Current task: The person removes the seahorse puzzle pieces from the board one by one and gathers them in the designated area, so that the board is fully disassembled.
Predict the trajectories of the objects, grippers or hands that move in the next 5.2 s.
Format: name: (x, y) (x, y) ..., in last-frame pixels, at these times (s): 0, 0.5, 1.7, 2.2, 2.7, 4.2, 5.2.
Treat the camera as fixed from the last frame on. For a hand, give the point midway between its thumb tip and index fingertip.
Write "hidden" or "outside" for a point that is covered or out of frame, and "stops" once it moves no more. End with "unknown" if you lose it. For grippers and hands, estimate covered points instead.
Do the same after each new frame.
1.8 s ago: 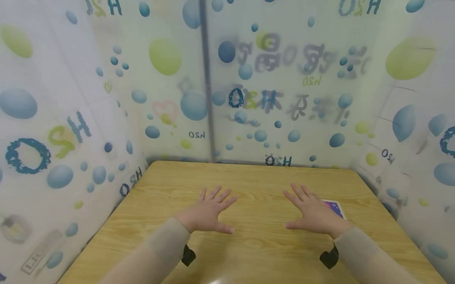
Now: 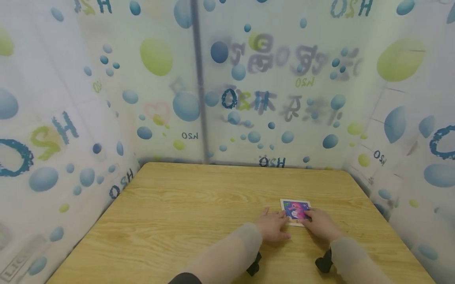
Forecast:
white square seahorse puzzle board: (297, 213) (282, 211) (248, 210) (244, 213) (240, 220) stops
blue-green puzzle piece: (287, 205) (273, 203) (241, 202) (236, 206) (232, 212) stops
pink seahorse head puzzle piece: (296, 206) (281, 204) (248, 203) (244, 206) (240, 212) (241, 213) hidden
left hand: (288, 227) (271, 223) (237, 222) (232, 225) (228, 233) (239, 243) (238, 239)
right hand: (299, 218) (285, 217) (254, 218) (250, 222) (247, 229) (248, 229) (229, 210)

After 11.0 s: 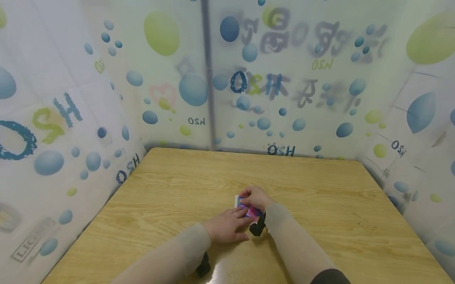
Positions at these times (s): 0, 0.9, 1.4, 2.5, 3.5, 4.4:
blue-green puzzle piece: (242, 200) (242, 201) (242, 200) (241, 199) (241, 199) (249, 192)
right hand: (236, 200) (236, 200) (236, 200) (236, 198) (237, 198) (246, 191)

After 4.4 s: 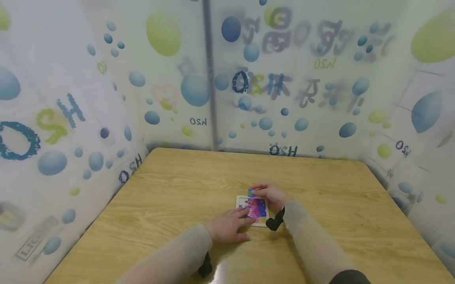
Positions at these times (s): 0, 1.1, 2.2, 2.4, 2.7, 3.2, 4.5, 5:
blue-green puzzle piece: (251, 192) (292, 193) stops
right hand: (247, 191) (288, 191) (287, 187) (275, 187) (257, 192) (244, 201) stops

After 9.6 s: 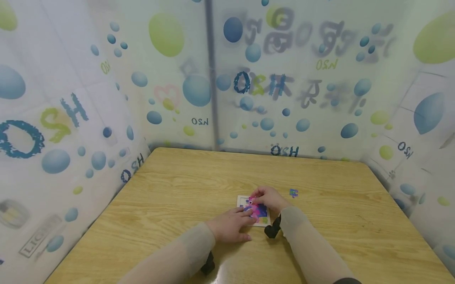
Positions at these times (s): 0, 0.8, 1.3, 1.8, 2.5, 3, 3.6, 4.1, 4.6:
pink seahorse head puzzle piece: (253, 200) (258, 195) (290, 188) (306, 193) stops
right hand: (248, 199) (255, 193) (285, 187) (302, 193) (303, 194) (299, 191) (266, 190) (254, 204) (254, 205)

